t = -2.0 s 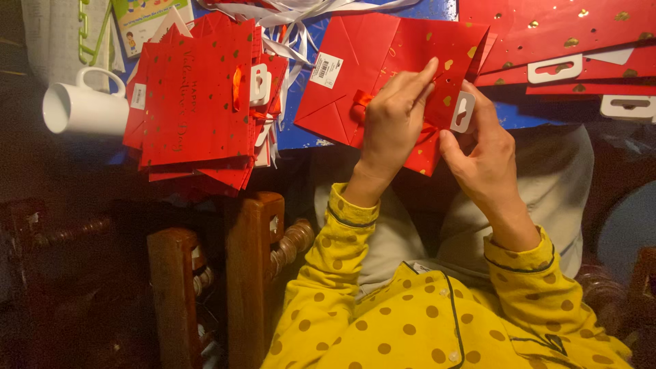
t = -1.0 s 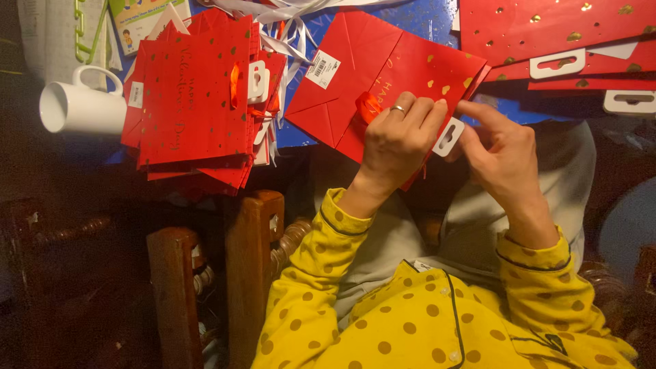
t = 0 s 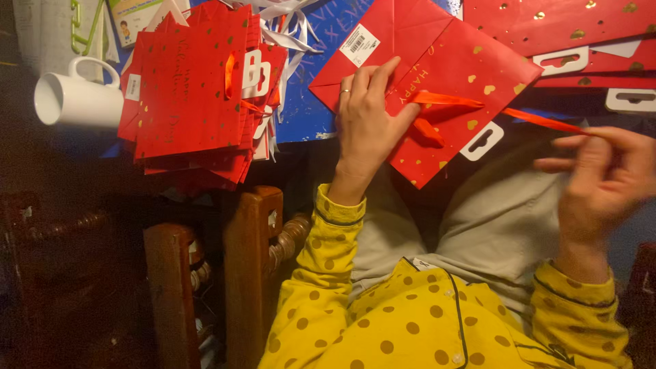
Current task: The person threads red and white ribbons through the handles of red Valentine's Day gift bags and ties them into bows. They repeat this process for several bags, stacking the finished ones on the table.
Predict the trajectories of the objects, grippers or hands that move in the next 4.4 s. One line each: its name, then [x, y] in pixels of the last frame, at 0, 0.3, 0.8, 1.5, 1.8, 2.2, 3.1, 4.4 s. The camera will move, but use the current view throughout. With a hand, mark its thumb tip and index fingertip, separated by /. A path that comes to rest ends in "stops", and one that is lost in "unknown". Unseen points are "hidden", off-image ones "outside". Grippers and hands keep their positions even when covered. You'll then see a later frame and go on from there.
red Valentine's gift bag: [425, 82] [423, 82] [421, 83] [417, 76] [424, 60] [435, 43] [448, 78] [390, 91]
red ribbon: [451, 103] [540, 119] [575, 117] [504, 130] [491, 84] [465, 77] [452, 87] hidden
left hand: [416, 105]/[395, 57] [448, 112]/[401, 52] [480, 140]/[421, 61] [444, 153]/[433, 106] [424, 132]/[417, 136] [402, 143]/[394, 139] [406, 129]/[402, 117] [421, 74]/[413, 59]
right hand: [599, 143]/[589, 140] [640, 149]/[622, 142] outside [592, 130]/[563, 139] [558, 140]/[539, 138] [430, 165]/[420, 145] [442, 155]/[432, 140] [461, 134]/[461, 104]

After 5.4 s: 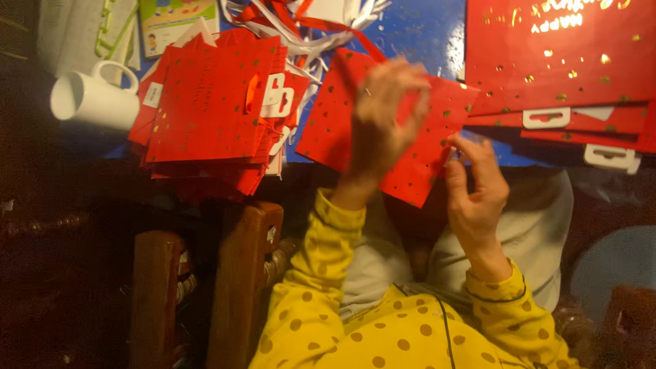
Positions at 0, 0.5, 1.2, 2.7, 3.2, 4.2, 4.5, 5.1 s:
red ribbon: [348, 33] [418, 155] [477, 197] [409, 159] [413, 153] [360, 151] [402, 153] [358, 132]
left hand: [424, 92]/[420, 85] [477, 193]/[471, 182] [446, 184]/[425, 151] [397, 152]/[397, 147] [386, 147]/[386, 138] [271, 127]/[281, 116] [417, 124]/[420, 106] [436, 129]/[435, 123]
right hand: [449, 163]/[453, 145] [543, 182]/[539, 179] [535, 172]/[535, 172] [436, 161]/[433, 159] [437, 163]/[448, 130] [437, 165]/[450, 130] [439, 164]/[475, 113] [439, 169]/[457, 122]

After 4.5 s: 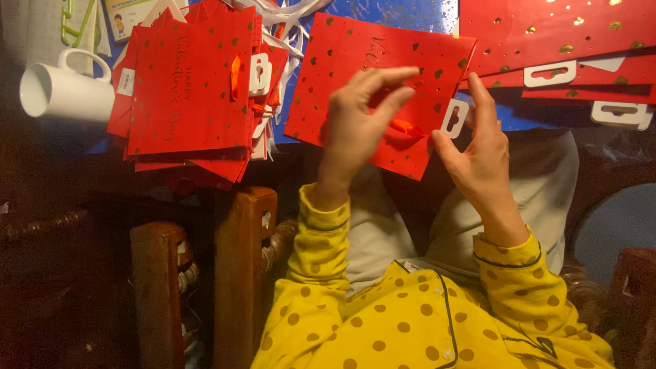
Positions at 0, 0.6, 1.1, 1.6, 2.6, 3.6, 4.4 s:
red ribbon: [395, 125] [348, 105] [350, 106] [396, 113] [393, 68] [430, 87] [526, 94]
left hand: [409, 92]/[411, 72] [431, 96]/[429, 89] [431, 86]/[426, 85] [389, 90]/[401, 74] [362, 61]/[372, 32] [389, 75]/[400, 43] [431, 88]/[437, 67]
right hand: [435, 133]/[472, 75] [436, 139]/[453, 87] [450, 104]/[447, 85] [446, 100]/[455, 88] [480, 85]/[481, 82] [543, 98]/[539, 101] outside

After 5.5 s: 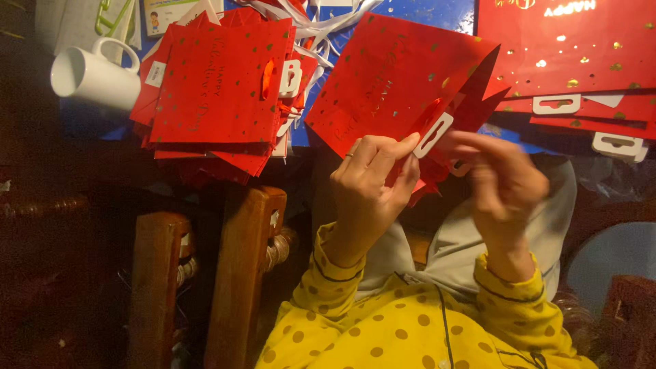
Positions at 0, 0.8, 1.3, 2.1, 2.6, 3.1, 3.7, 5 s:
red Valentine's gift bag: [405, 97] [400, 90] [204, 92] stops
red Valentine's gift bag: [569, 36] [569, 36] [569, 36] [569, 36] [569, 36] [569, 36] [569, 36] [543, 59]
red ribbon: [430, 115] [316, 102] [242, 94] stops
red ribbon: hidden hidden hidden hidden [396, 34] [427, 22] [402, 94] hidden
bunch of red and white ribbons: [313, 21] [313, 21] [313, 21] outside [351, 20] [364, 36] [337, 55] [337, 55]
left hand: [413, 155]/[415, 135] [467, 208]/[483, 206] [350, 160]/[351, 149] [402, 15]/outside [378, 21]/outside [431, 50]/[424, 40] [450, 141]/[447, 133] [496, 155]/[491, 151]
right hand: [475, 153]/[468, 139] [521, 143]/[546, 102] [366, 111]/[361, 77] [420, 104]/[413, 90] [429, 100]/[424, 88] [436, 100]/[428, 87] [483, 114]/[464, 111] [526, 157]/[531, 139]

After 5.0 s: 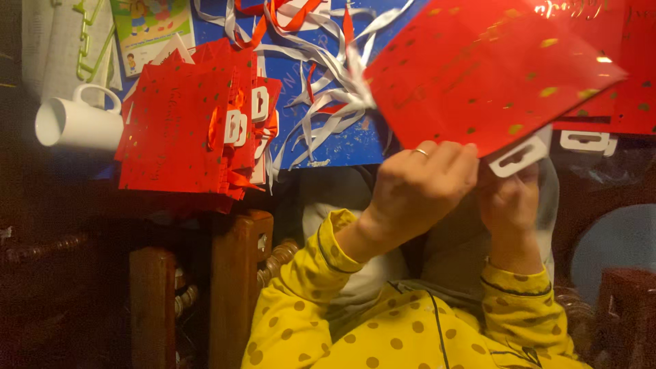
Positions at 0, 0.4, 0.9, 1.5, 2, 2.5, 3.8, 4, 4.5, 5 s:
red Valentine's gift bag: [487, 72] [417, 78] [419, 79] [420, 81] [420, 82] [422, 81] [424, 83] [422, 82] stops
red ribbon: hidden [484, 178] [435, 134] [440, 137] [418, 116] [427, 118] [379, 110] [422, 122] [377, 133] [378, 134]
left hand: [468, 160]/[462, 157] [432, 125]/[428, 127] [428, 125]/[430, 128] [433, 134]/[436, 127] [389, 103]/[394, 101] [417, 112]/[421, 108] [294, 110]/[292, 108] [414, 96]/[411, 68] [457, 104]/[459, 88] [449, 106]/[450, 105]
right hand: [507, 154]/[510, 136] [521, 135]/[515, 110] [445, 127]/[451, 127] [450, 138]/[459, 136] [453, 136]/[460, 128] [461, 132]/[460, 128] [463, 133]/[480, 93] [461, 129]/[488, 79] [460, 131]/[495, 86] [472, 132]/[477, 97]

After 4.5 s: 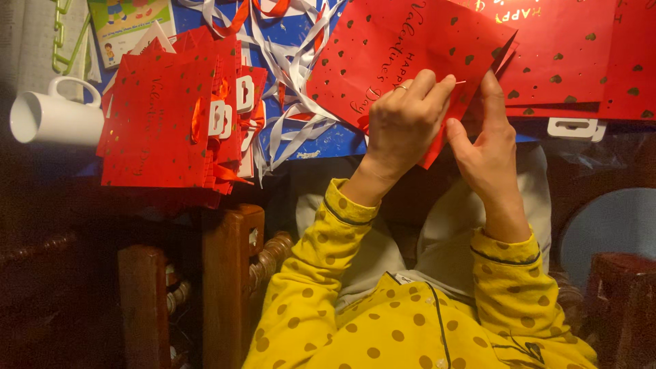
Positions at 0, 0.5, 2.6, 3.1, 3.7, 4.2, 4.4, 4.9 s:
red Valentine's gift bag: [410, 70] [409, 68] [406, 79] [402, 76] [397, 53] [416, 54] [436, 54] [434, 63]
red ribbon: [367, 123] [368, 124] hidden [447, 105] [439, 72] [442, 87] [432, 79] [441, 70]
left hand: [448, 92]/[450, 75] [440, 94]/[441, 92] [454, 118]/[412, 74] [435, 129]/[414, 97] [412, 111]/[414, 91] [418, 128]/[423, 108] [407, 122]/[414, 98] [414, 111]/[421, 92]
right hand: [451, 119]/[486, 72] [464, 120]/[468, 84] unknown

